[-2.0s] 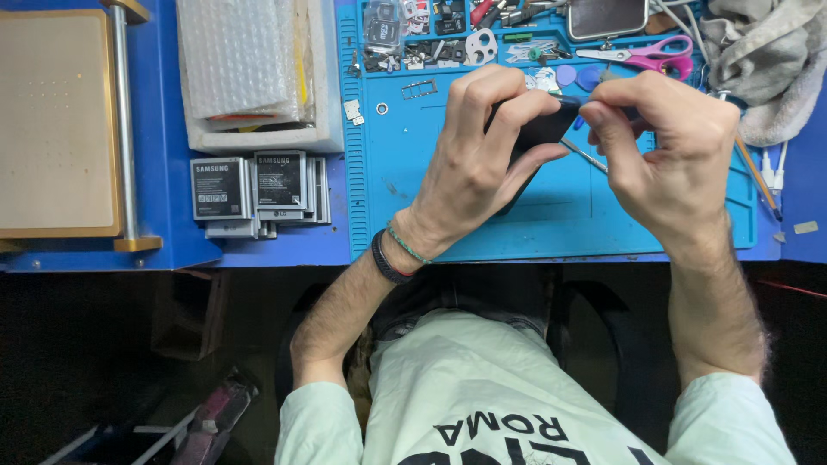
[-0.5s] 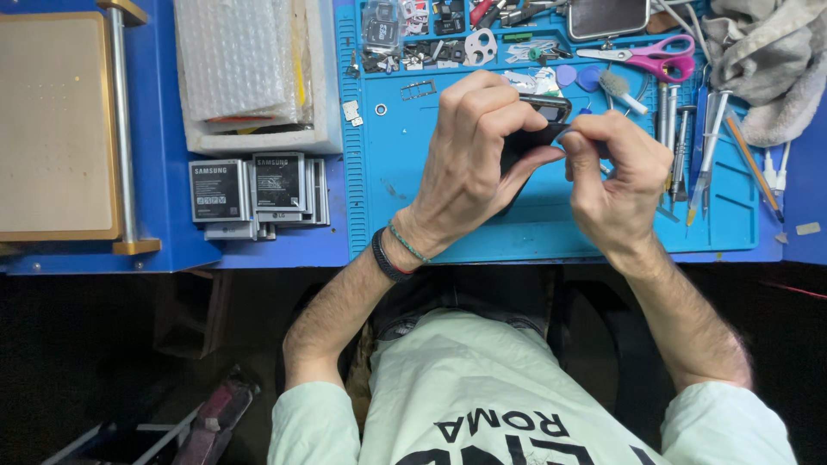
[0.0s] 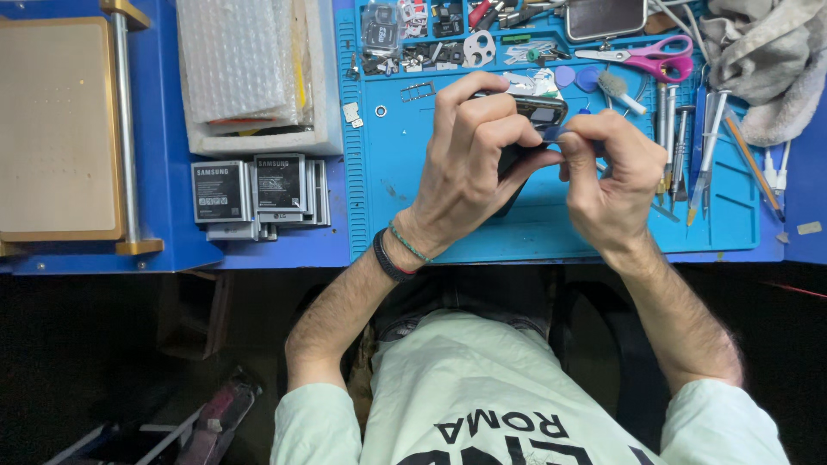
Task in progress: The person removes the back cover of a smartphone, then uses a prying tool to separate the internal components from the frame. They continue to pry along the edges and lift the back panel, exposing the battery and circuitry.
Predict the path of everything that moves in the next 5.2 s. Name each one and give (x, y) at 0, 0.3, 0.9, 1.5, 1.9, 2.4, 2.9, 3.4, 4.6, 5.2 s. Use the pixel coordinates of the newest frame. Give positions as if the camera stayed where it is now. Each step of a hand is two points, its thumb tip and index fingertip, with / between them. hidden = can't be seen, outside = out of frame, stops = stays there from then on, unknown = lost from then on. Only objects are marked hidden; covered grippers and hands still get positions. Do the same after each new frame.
black smartphone with back cover: (525, 139) (522, 140) (519, 144) (500, 142) (484, 142) (486, 137) (474, 145) (477, 147) (478, 153) (482, 154)
blue plastic prying pick: (553, 133) (556, 151) (551, 149) (540, 136) (534, 129) (531, 135) hidden hidden (531, 148) hidden
left hand: (559, 149)/(529, 127) (559, 161)/(531, 134) (557, 174)/(531, 133) (546, 150)/(513, 96) (515, 123)/(482, 51) (511, 139)/(475, 108) (503, 135)/(467, 110) (503, 142)/(476, 133) (512, 163)/(476, 148) (512, 164)/(480, 153)
right hand: (568, 128)/(564, 141) (571, 140)/(566, 158) (560, 142)/(557, 154) (549, 129)/(547, 144) (514, 139)/(520, 118) (516, 138)/(526, 119) (521, 145)/(527, 124) (526, 128)/(519, 140) (541, 144)/(534, 156) (539, 143)/(530, 158)

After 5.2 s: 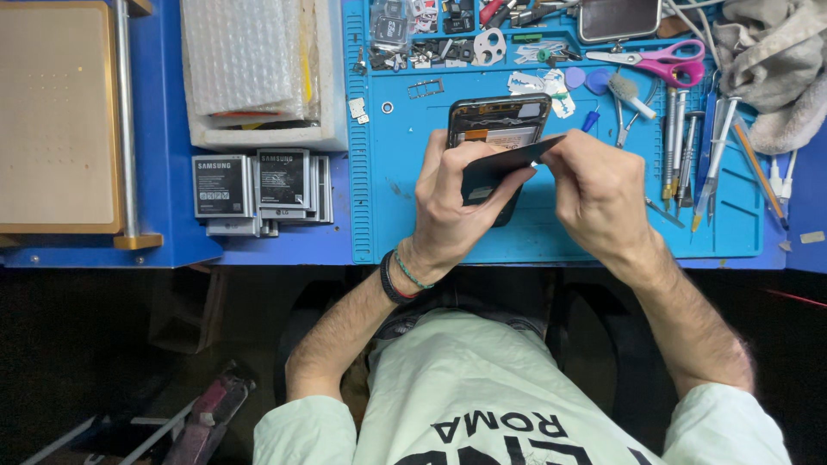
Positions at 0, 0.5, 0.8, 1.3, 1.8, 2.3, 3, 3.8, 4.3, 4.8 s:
black smartphone with back cover: (494, 155) (490, 154) (481, 151) (477, 153) (477, 153) (478, 152) (441, 132) (456, 140) (461, 135) (464, 132)
blue plastic prying pick: hidden hidden hidden hidden hidden hidden (532, 187) (535, 184) (524, 156) (518, 151)
left hand: (524, 167)/(492, 155) (522, 168)/(497, 150) (504, 175)/(479, 143) (504, 176)/(474, 155) (509, 189)/(472, 136) (504, 186)/(474, 143) (477, 138)/(420, 95) (497, 178)/(458, 147) (499, 180)/(467, 156) (500, 179)/(467, 155)
right hand: (550, 145)/(539, 161) (547, 148)/(542, 165) (531, 148)/(526, 160) (529, 157)/(522, 169) (530, 153)/(521, 167) (540, 174)/(535, 182) (509, 196)/(518, 189) (520, 190)/(530, 176) (532, 148)/(525, 161) (523, 151)/(520, 159)

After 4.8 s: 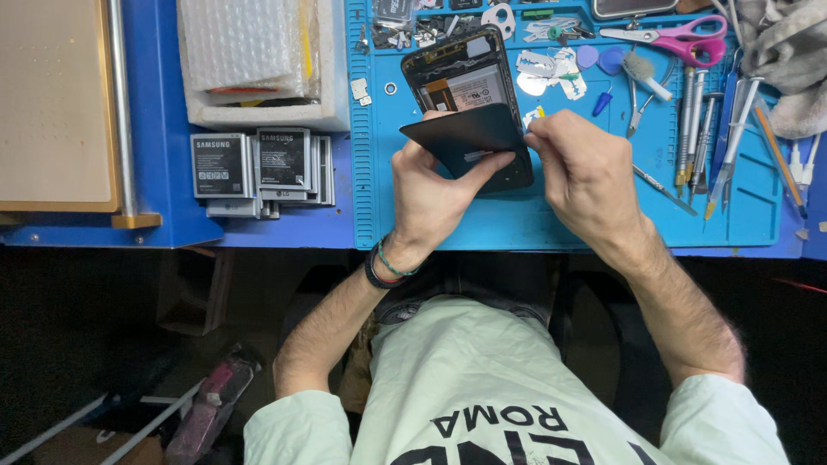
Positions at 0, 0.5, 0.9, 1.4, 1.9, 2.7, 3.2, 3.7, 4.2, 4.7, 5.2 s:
black smartphone with back cover: (470, 112) (517, 123) (499, 126) (496, 130) (494, 130) (494, 128) (495, 127) (474, 117) (510, 145) (517, 149) (491, 152)
blue plastic prying pick: (526, 133) hidden hidden hidden (535, 162) (531, 163) (532, 177) (507, 209) (535, 179) (525, 176) (536, 191)
left hand: (507, 162)/(473, 136) (524, 165)/(506, 130) (515, 170)/(504, 144) (504, 188)/(497, 146) (504, 183)/(488, 141) (501, 181)/(483, 139) (500, 183)/(482, 134) (506, 176)/(467, 129) (470, 160)/(433, 102) (528, 157)/(511, 139) (539, 172)/(498, 135)
right hand: (531, 133)/(528, 142) (552, 158)/(547, 167) (543, 146)/(539, 152) (537, 161)/(534, 170) (542, 162)/(535, 175) (534, 165)/(530, 174) (539, 176)/(536, 185) (515, 207)/(512, 213) (546, 174)/(543, 178) (540, 175)/(536, 177) (547, 196)/(548, 186)

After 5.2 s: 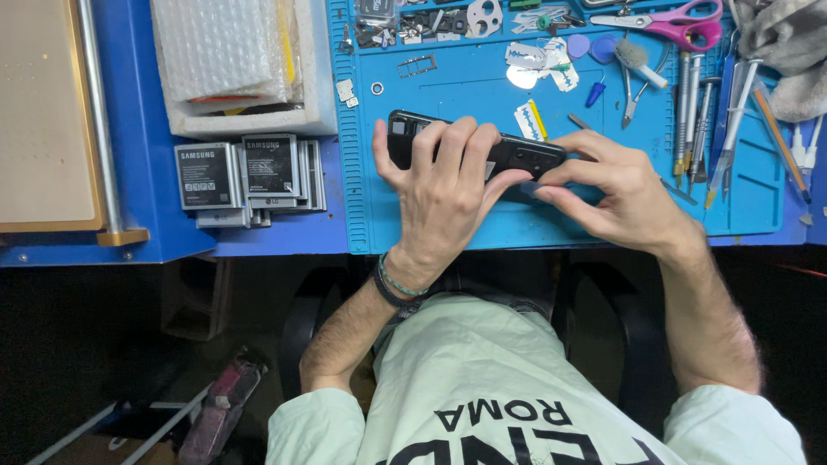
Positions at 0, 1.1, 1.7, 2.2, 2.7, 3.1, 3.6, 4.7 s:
black smartphone with back cover: (481, 150) (477, 165) stops
blue plastic prying pick: (529, 189) (533, 146) (522, 151) hidden hidden hidden hidden (548, 154)
left hand: (531, 168)/(487, 133) (539, 173)/(502, 155) stops
right hand: (541, 193)/(541, 183) (552, 142)/(546, 138) (553, 152)/(560, 149) (539, 142)/(551, 144) (550, 146)/(564, 144) (545, 147)/(561, 145) (558, 153)/(564, 148) (564, 151)/(582, 151)

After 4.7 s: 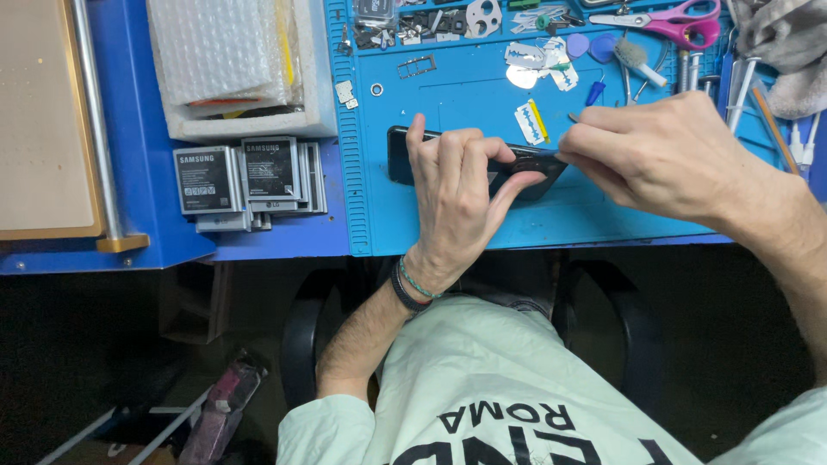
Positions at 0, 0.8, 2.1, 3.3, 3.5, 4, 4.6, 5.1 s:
black smartphone with back cover: (478, 163) (479, 165) (480, 160) (509, 160) (510, 159) (504, 156) (472, 167) (473, 169)
left hand: (543, 173)/(502, 150) (545, 171)/(502, 150) (548, 164)/(502, 142) (512, 129)/(509, 117) (513, 129)/(510, 118) (515, 129)/(509, 114) (532, 179)/(529, 150) (536, 165)/(533, 156)
right hand: (568, 149)/(585, 149) (569, 144)/(585, 148) (585, 162)/(582, 118) (585, 130)/(582, 101) (585, 130)/(582, 102) (580, 131)/(579, 101) (550, 158)/(554, 138) (549, 162)/(555, 144)

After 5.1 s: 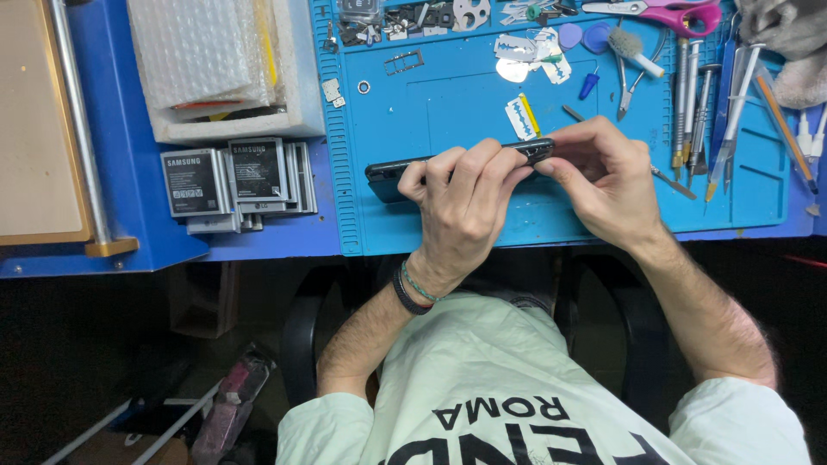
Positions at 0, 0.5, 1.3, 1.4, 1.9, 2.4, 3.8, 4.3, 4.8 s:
black smartphone with back cover: (461, 168) (460, 165) (516, 138) (515, 141) (509, 158) (489, 151) (486, 149) (483, 145) (490, 137)
left hand: (523, 164)/(518, 154) (514, 163)/(515, 139) (478, 192)/(470, 116) (493, 198)/(477, 129) (537, 207)/(547, 200) (537, 213)/(554, 190) (549, 212)/(505, 170) (514, 122)/(440, 30) (482, 104)/(458, 28)
right hand: (540, 159)/(546, 140) (546, 151)/(548, 131) (609, 95)/(612, 67) (600, 96)/(598, 68) (578, 95)/(517, 84) (519, 151)/(498, 104) (507, 153)/(525, 151) (510, 158)/(518, 161) (500, 149)/(510, 149)

